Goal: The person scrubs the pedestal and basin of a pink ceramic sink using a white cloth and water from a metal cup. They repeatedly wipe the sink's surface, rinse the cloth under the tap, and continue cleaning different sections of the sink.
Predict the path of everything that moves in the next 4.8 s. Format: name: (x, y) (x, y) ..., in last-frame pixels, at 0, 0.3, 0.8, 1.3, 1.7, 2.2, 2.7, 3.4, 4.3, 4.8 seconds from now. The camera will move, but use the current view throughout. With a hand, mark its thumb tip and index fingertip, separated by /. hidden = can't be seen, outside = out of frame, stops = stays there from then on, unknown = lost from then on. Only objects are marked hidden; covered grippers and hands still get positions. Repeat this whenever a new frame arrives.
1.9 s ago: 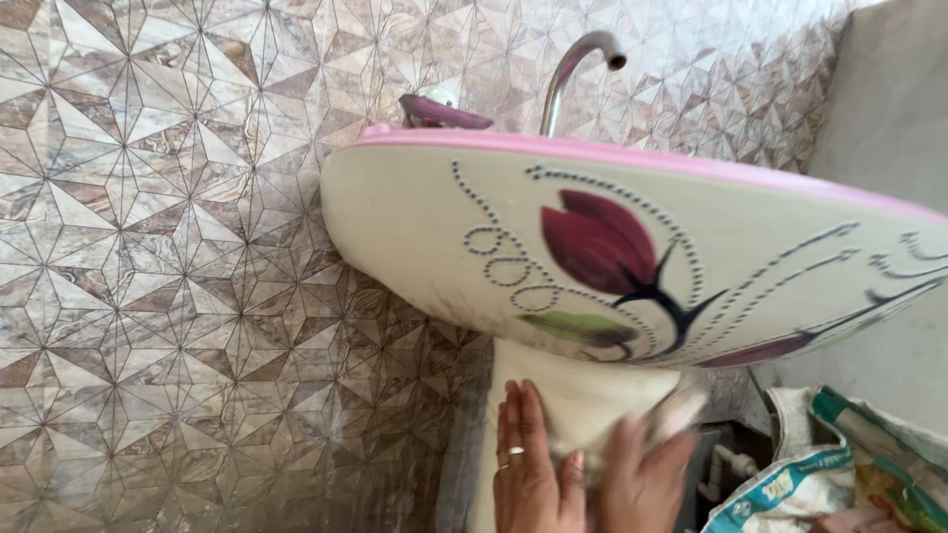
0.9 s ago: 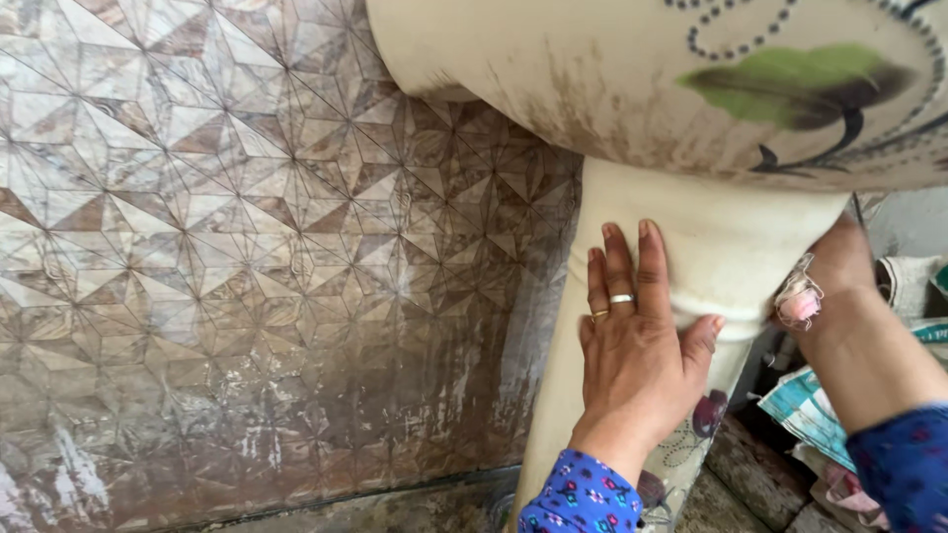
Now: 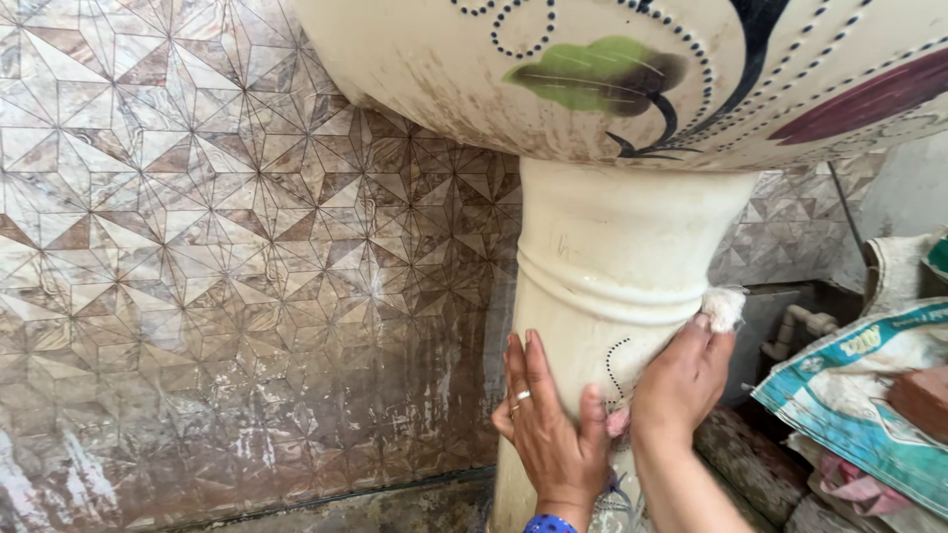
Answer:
white and pink cloth: (717, 311) (697, 393) (702, 382) (635, 421) (580, 386) (618, 367) (647, 378) (545, 345) (618, 386) (619, 374)
left hand: (590, 385)/(524, 334) (554, 381)/(515, 350) (565, 380)/(516, 354) (562, 378)/(518, 353) (559, 384)/(520, 353) (569, 385)/(521, 353) (565, 376)/(520, 357) (519, 379)/(528, 362) (552, 326)/(510, 316) (569, 336)/(573, 339)
right hand: (699, 326)/(696, 321) (681, 399)/(695, 386) (676, 387)/(702, 368) (614, 424)/(627, 391) (594, 413)/(581, 364) (651, 377)/(606, 330) (686, 367)/(626, 341) (562, 368)/(554, 321) (677, 351)/(718, 288) (626, 363)/(748, 254)

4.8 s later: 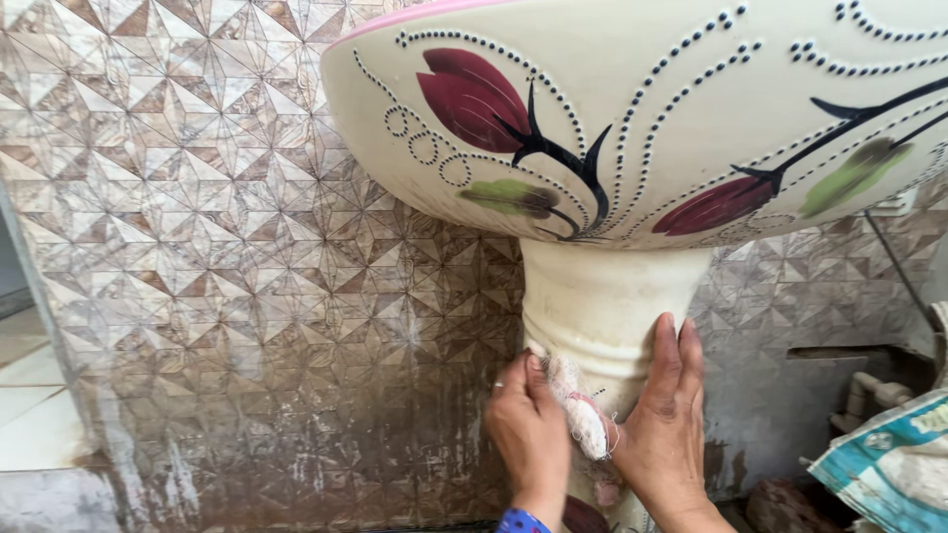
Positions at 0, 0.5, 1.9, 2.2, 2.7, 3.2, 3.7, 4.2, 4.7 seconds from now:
white and pink cloth: (581, 417) (608, 407) (580, 437) (571, 437) (561, 400) (533, 494) (547, 531) (550, 502) (543, 466)
left hand: (535, 379)/(545, 383) (631, 422)/(573, 371) (548, 399)/(516, 383) (580, 433)/(540, 382) (575, 400)/(528, 358) (543, 486)/(502, 442) (538, 529)/(503, 484) (540, 505)/(511, 463) (558, 475)/(516, 444)
right hand: (575, 405)/(673, 315) (677, 379)/(667, 343) (649, 373)/(659, 346) (605, 432)/(640, 386) (605, 445)/(624, 399) (603, 438)/(636, 394) (606, 439)/(649, 397) (594, 438)/(652, 397) (592, 442)/(652, 400)

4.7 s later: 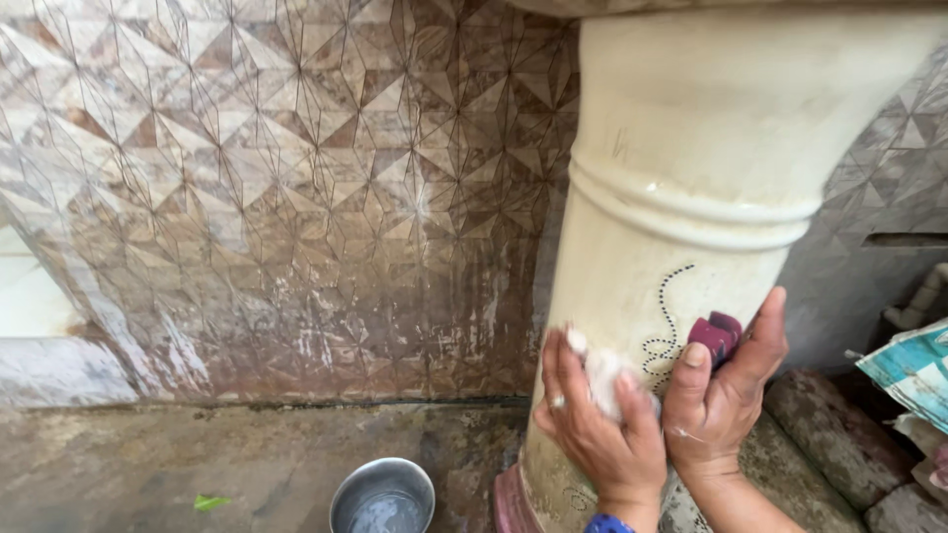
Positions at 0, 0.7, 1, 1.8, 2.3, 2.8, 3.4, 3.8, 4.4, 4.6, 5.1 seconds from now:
white and pink cloth: (606, 378) (565, 440) (547, 438) (555, 430) (549, 424) (542, 382) (535, 387) (526, 420) (534, 368) (531, 392) (541, 405)
left hand: (627, 389)/(570, 350) (549, 442)/(529, 406) (554, 456)/(537, 438) (578, 434)/(534, 424) (568, 425)/(529, 414) (555, 400)/(532, 380) (543, 397)/(530, 388) (533, 428)/(522, 422) (535, 385)/(530, 374) (531, 406)/(523, 380) (553, 417)/(532, 396)
right hand: (690, 355)/(781, 302) (686, 355)/(778, 308) (686, 352)/(778, 308) (690, 359)/(762, 326) (650, 374)/(653, 335) (606, 443)/(578, 407) (606, 440)/(581, 402) (607, 449)/(581, 409) (603, 444)/(576, 406) (605, 448)/(576, 412) (579, 428)/(548, 379)

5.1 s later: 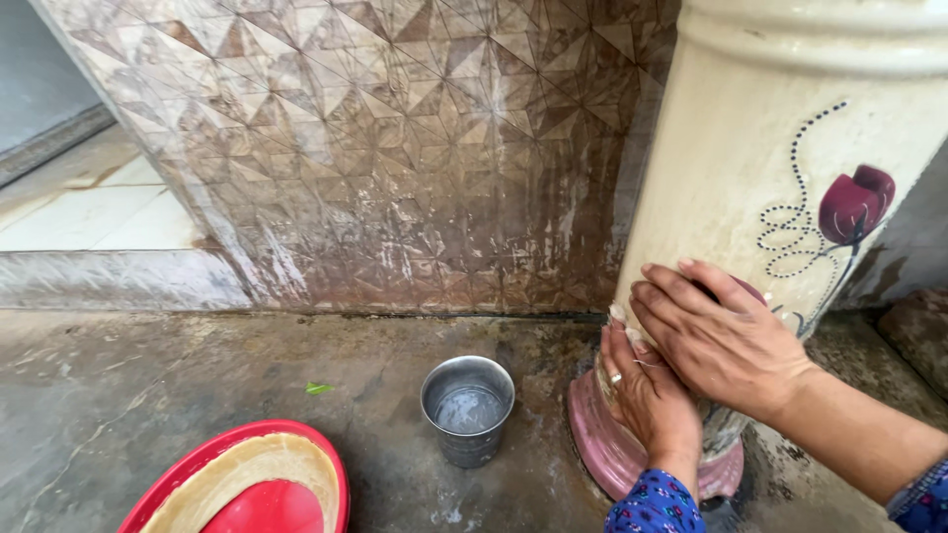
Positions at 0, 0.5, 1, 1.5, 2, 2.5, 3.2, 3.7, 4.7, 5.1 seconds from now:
white and pink cloth: (625, 323) (635, 262) (655, 249) (657, 295) (650, 324) (671, 298) (729, 280) (891, 235) (864, 307) (844, 338)
left hand: (638, 334)/(614, 315) (604, 309)/(622, 267) (575, 319)/(618, 280) (561, 325)/(609, 290) (555, 328)/(596, 290) (624, 283)/(638, 259) (740, 278)/(646, 230) (741, 293)/(658, 236) (779, 312)/(623, 248) (783, 328)/(618, 254)
right hand: (669, 344)/(634, 293) (664, 339)/(619, 282) (686, 287)/(650, 229) (715, 329)/(672, 280) (720, 363)/(655, 340) (713, 376)/(669, 329) (687, 324)/(705, 287) (788, 278)/(905, 261) (779, 318)/(896, 299) (818, 360)/(850, 343)

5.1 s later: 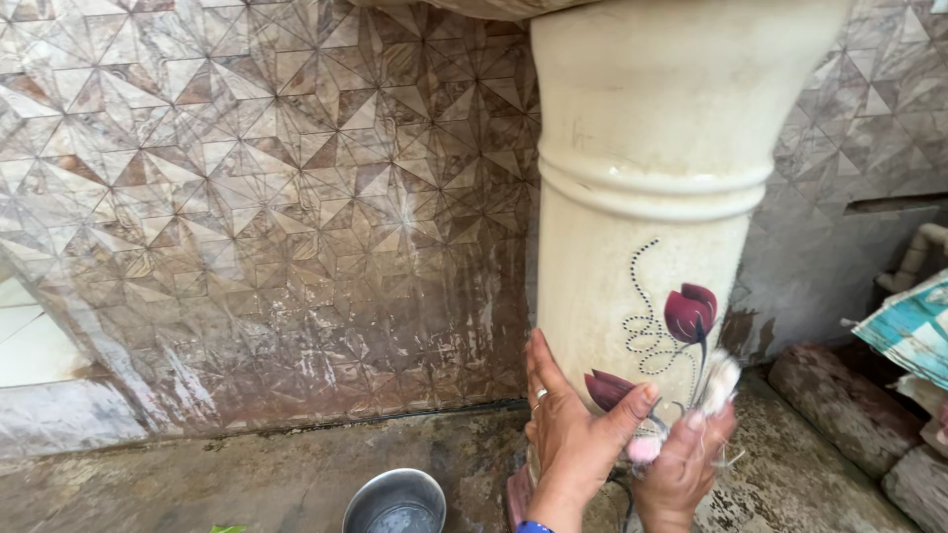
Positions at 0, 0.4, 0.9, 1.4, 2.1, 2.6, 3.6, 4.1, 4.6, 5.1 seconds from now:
white and pink cloth: (711, 392) (709, 347) (699, 398) (672, 473) (671, 474) (682, 447) (714, 289) (711, 273) (738, 229) (730, 234)
left hand: (656, 394)/(525, 337) (664, 431)/(526, 367) (650, 426)/(528, 369) (649, 438)/(522, 365) (638, 460)/(516, 388) (627, 434)/(517, 398) (638, 373)/(536, 329) (646, 370)/(536, 325) (665, 243)/(543, 204) (665, 278)/(553, 231)
right hand: (695, 415)/(718, 395) (715, 348)/(701, 328) (698, 381)/(668, 379) (685, 479)/(682, 463) (687, 466)/(673, 450) (688, 445)/(674, 425) (716, 313)/(729, 292) (729, 283)/(730, 271) (806, 160)/(742, 141) (731, 233)/(738, 215)

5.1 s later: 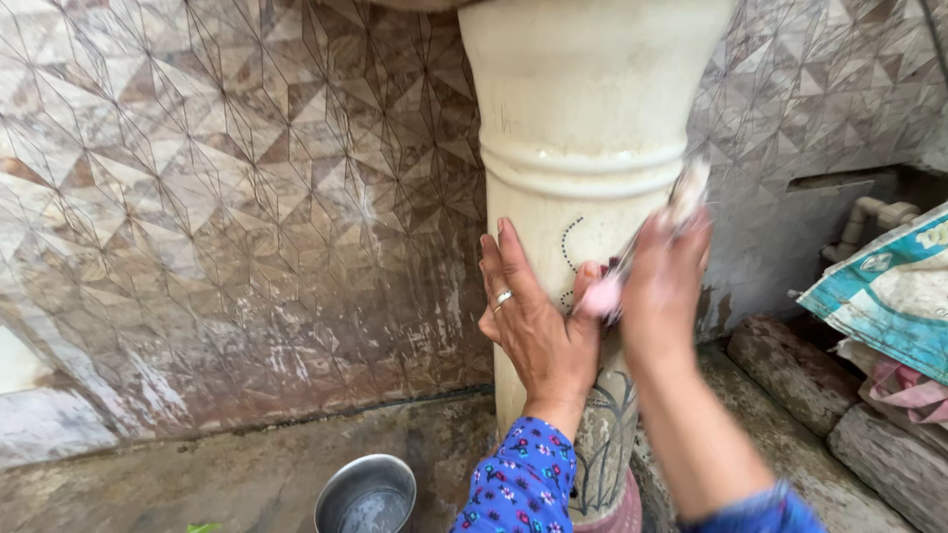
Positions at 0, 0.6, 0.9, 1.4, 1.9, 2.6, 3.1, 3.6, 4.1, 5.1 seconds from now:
white and pink cloth: (667, 219) (653, 413) (666, 314) (640, 349) (648, 392) (663, 295) (589, 282) (598, 334) (619, 361) (667, 320)
left hand: (603, 265)/(497, 223) (560, 336)/(482, 297) (530, 332)/(484, 313) (546, 341)/(489, 327) (560, 359)/(487, 342) (554, 359)/(493, 341) (535, 343)/(501, 311) (530, 328)/(496, 300) (524, 334)/(495, 306) (542, 351)/(497, 322)
right hand: (664, 218)/(677, 200) (643, 417)/(650, 386) (617, 361)/(669, 346) (648, 357)/(674, 342) (645, 389)/(652, 375) (620, 324)/(683, 303) (572, 315)/(590, 269) (553, 357)/(598, 315) (569, 384)/(615, 348) (634, 355)/(678, 345)

